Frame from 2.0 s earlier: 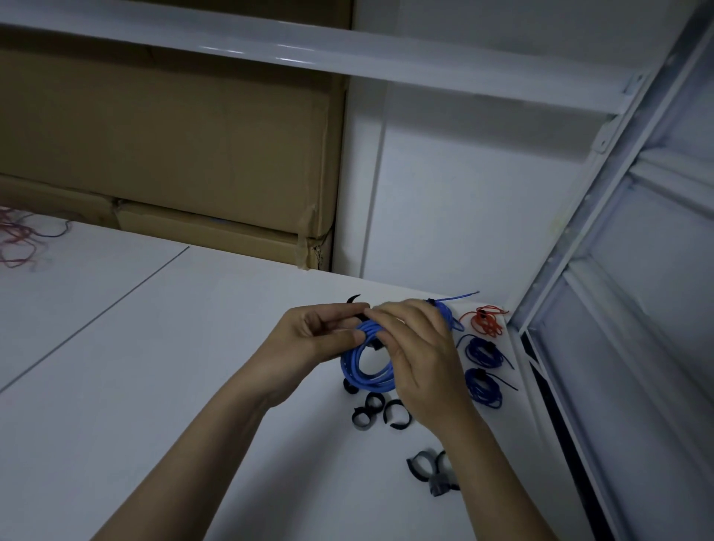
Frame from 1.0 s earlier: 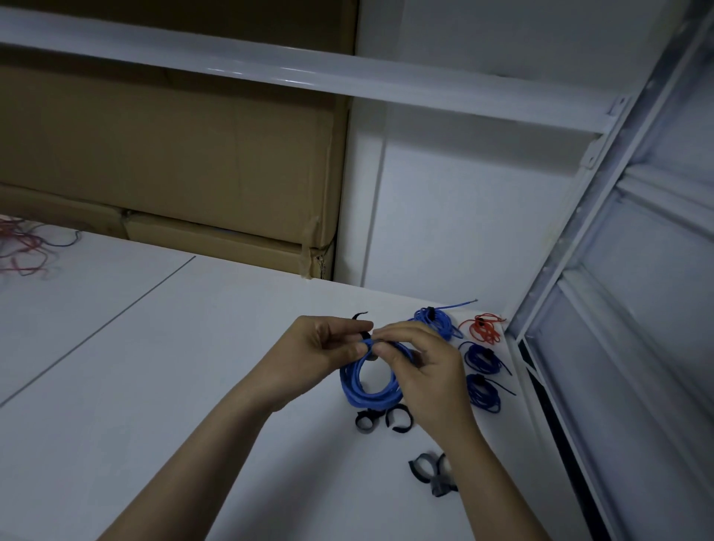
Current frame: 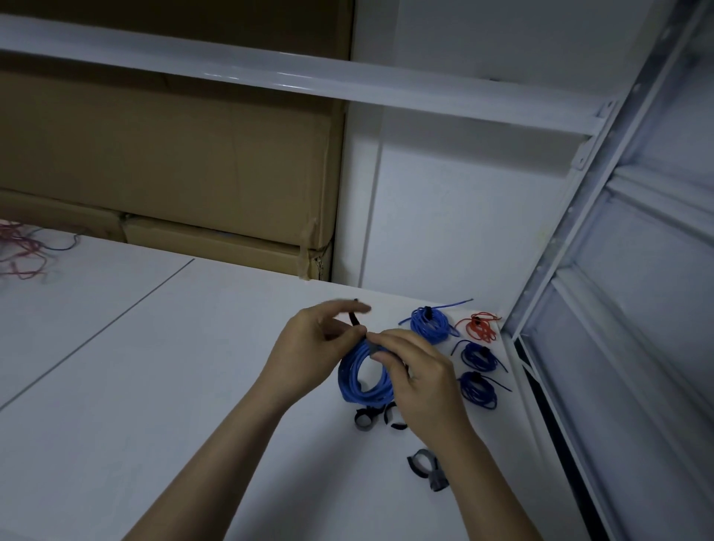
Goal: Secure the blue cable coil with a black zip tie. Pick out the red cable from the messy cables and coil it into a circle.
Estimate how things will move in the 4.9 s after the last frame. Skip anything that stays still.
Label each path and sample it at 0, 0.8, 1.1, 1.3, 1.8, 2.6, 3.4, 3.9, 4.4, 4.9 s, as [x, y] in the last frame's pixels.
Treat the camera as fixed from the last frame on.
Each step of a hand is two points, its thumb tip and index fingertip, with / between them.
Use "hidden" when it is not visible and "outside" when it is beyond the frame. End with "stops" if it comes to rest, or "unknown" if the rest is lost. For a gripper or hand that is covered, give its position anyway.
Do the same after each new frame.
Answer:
blue cable coil: [367, 375] [352, 391] [346, 398] [344, 398] [352, 395] [424, 352] [429, 361] [414, 370] hidden hidden
black cable tie: [356, 322] [363, 351] [358, 357] [355, 360] [346, 366] hidden hidden hidden hidden hidden
left hand: [362, 326]/[368, 310] [358, 346]/[366, 349] [350, 354]/[360, 357] [354, 364]/[358, 359] [347, 376]/[362, 341] [417, 341]/[412, 336] [432, 345]/[415, 343] [305, 296]/[302, 276] outside outside
right hand: [381, 346]/[370, 332] [358, 364]/[351, 355] [351, 369]/[357, 357] [352, 369]/[351, 357] [355, 373]/[349, 353] [450, 334]/[446, 336] [456, 362]/[464, 355] [385, 311]/[387, 295] [67, 279]/[65, 254] outside

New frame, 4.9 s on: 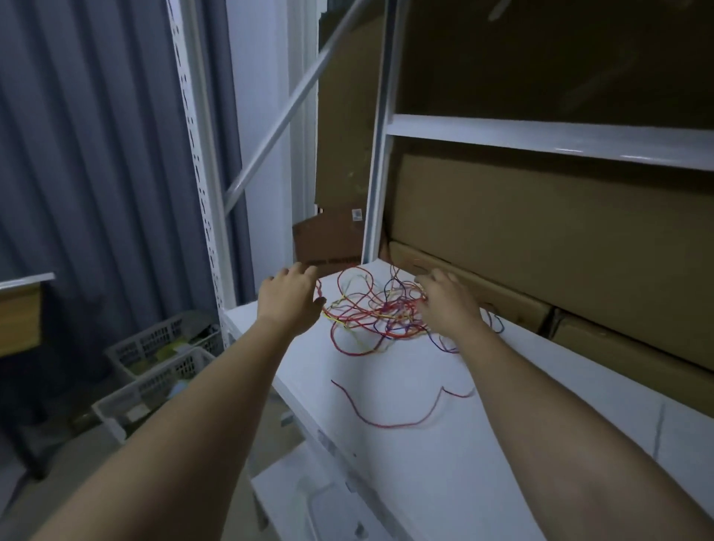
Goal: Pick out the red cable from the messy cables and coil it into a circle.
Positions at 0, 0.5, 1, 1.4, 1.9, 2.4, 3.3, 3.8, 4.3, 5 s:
thin red cable: [430, 385] [430, 385] [430, 385] [436, 400] [382, 335] [395, 279] [400, 265] [399, 251] [418, 253] [391, 241]
left hand: [325, 294]/[313, 272] [329, 239]/[327, 225] [354, 307]/[360, 302] [346, 388]/[351, 392] [340, 311]/[333, 314] [366, 258]/[368, 268] [381, 233]/[394, 230] [391, 241]/[400, 233] [390, 239]/[399, 254] [381, 225]/[392, 222]
right hand: [417, 294]/[415, 274] [355, 250]/[357, 238] [367, 335]/[371, 341] [350, 402]/[352, 401] [366, 328]/[371, 336] [390, 262]/[392, 261] [393, 258]/[393, 255] [385, 255]/[381, 257] [407, 237]/[412, 238] [378, 258]/[372, 260]

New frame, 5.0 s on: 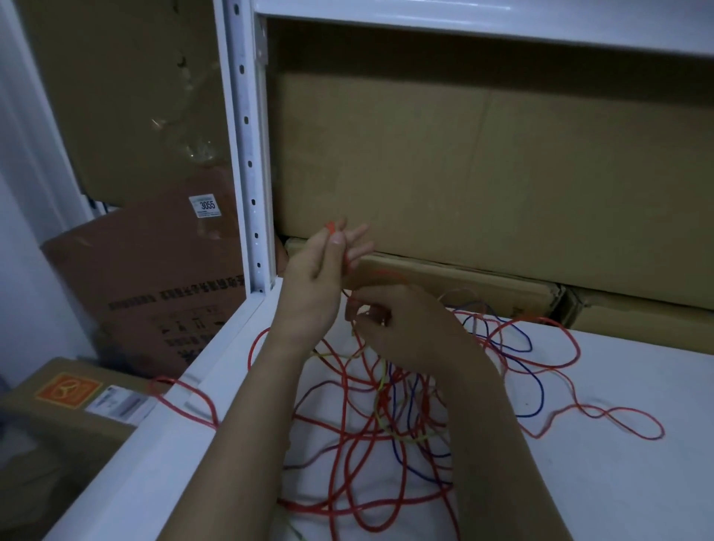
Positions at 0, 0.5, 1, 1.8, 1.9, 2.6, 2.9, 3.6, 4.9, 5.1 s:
thin red cable: [339, 257] [382, 284] [344, 265] [371, 267] [372, 269] [392, 272] [350, 249] [379, 279] [366, 267] [382, 275]
left hand: [337, 236]/[352, 221] [380, 277]/[398, 313] [335, 233]/[362, 224] [368, 247]/[380, 282] [367, 251]/[374, 290] [395, 257]/[407, 293] [346, 230]/[374, 218] [377, 266]/[389, 300] [368, 256]/[384, 275] [382, 261]/[393, 297]
right hand: [354, 311]/[347, 321] [410, 253]/[400, 258] [362, 301]/[346, 316] [368, 272]/[377, 275] [389, 270]/[413, 283] [418, 248]/[419, 266] [348, 291]/[346, 308] [399, 256]/[394, 265] [387, 279]/[374, 284] [391, 268]/[397, 270]

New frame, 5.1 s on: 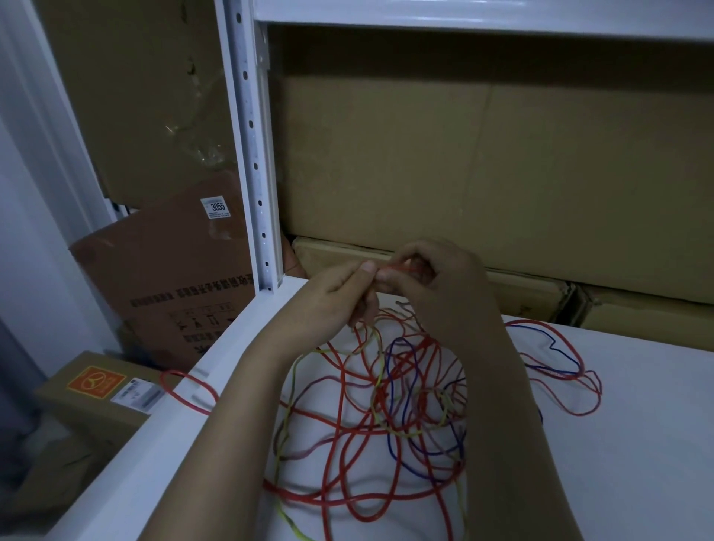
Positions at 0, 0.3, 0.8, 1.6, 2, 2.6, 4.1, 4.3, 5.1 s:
thin red cable: [377, 273] [382, 266] [333, 242] [383, 273] [365, 255] [357, 261] [354, 240] [354, 239] [331, 239]
left hand: [376, 260]/[387, 295] [371, 250]/[377, 288] [327, 221]/[350, 210] [377, 256]/[375, 297] [359, 231]/[390, 223] [364, 256]/[366, 281] [306, 230]/[327, 259] [309, 231]/[329, 262] [289, 226]/[312, 258]
right hand: [384, 266]/[392, 268] [400, 254]/[381, 248] [338, 305]/[323, 313] [400, 260]/[385, 259] [376, 283]/[359, 299] [380, 280]/[366, 286] [428, 246]/[420, 254] [430, 245]/[417, 246] [428, 271]/[414, 250]

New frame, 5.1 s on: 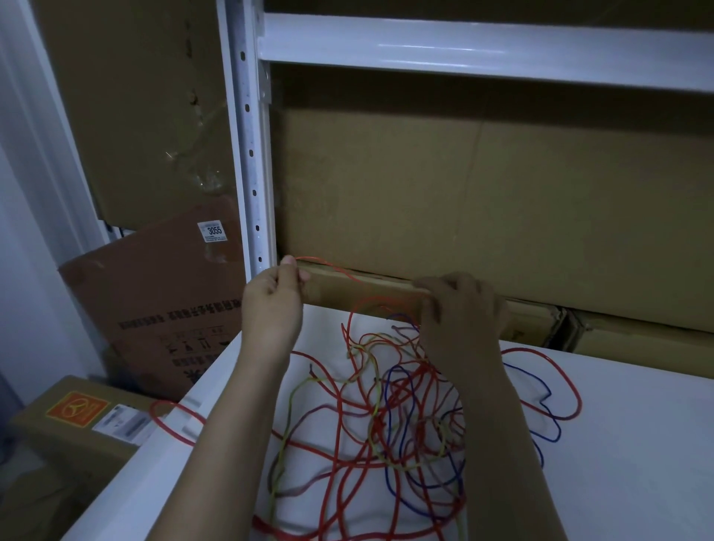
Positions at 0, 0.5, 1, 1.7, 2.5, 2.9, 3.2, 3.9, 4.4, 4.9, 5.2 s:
thin red cable: [329, 267] [346, 276] [332, 281] [376, 303] [327, 285] [329, 266] [389, 303] [335, 262] [356, 272] [392, 285] [325, 264]
left hand: [288, 255]/[310, 286] [329, 259]/[339, 289] [320, 254]/[348, 248] [373, 284]/[375, 332] [310, 251]/[339, 248] [348, 268]/[361, 278] [387, 287]/[391, 334] [336, 241]/[363, 241] [364, 253]/[384, 279] [381, 254]/[394, 297] [328, 251]/[341, 244]
right hand: [425, 299]/[411, 278] [400, 290]/[389, 303] [338, 329]/[330, 340] [392, 287]/[382, 296] [357, 317]/[337, 317] [360, 319]/[352, 345] [392, 297]/[384, 312] [400, 292]/[384, 307] [485, 226]/[481, 225] [420, 275]/[415, 269] [340, 327]/[334, 323]

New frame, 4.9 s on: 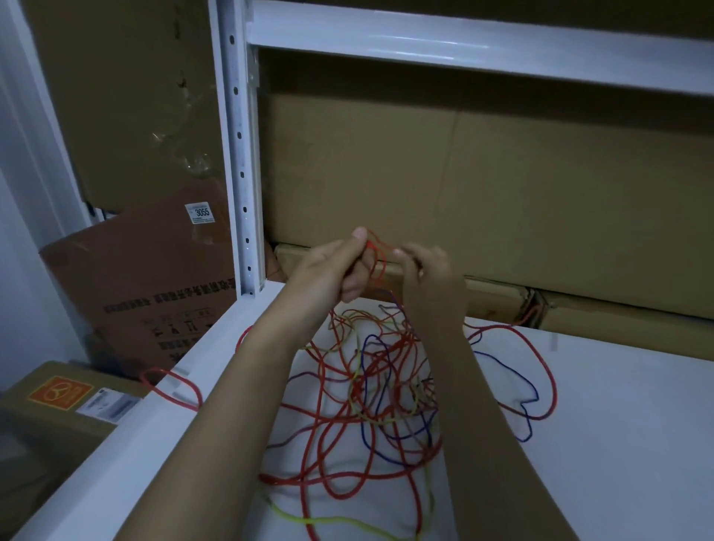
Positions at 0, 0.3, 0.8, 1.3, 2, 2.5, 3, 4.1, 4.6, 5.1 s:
thin red cable: [371, 257] [309, 237] [330, 271] [361, 278] [315, 245] [348, 285] [361, 275] [374, 265] [365, 276] [450, 383]
left hand: [361, 225]/[372, 263] [313, 225]/[325, 219] [345, 259]/[344, 294] [357, 250]/[385, 281] [316, 236]/[335, 230] [363, 259]/[370, 297] [357, 250]/[358, 289] [375, 257]/[377, 279] [353, 244]/[358, 259] [449, 377]/[430, 348]
right hand: [397, 250]/[394, 245] [323, 296]/[317, 294] [354, 279]/[344, 280] [406, 258]/[396, 257] [338, 301]/[319, 310] [361, 272]/[366, 270] [373, 256]/[364, 256] [383, 266]/[376, 253] [376, 264]/[362, 258] [467, 385]/[441, 377]

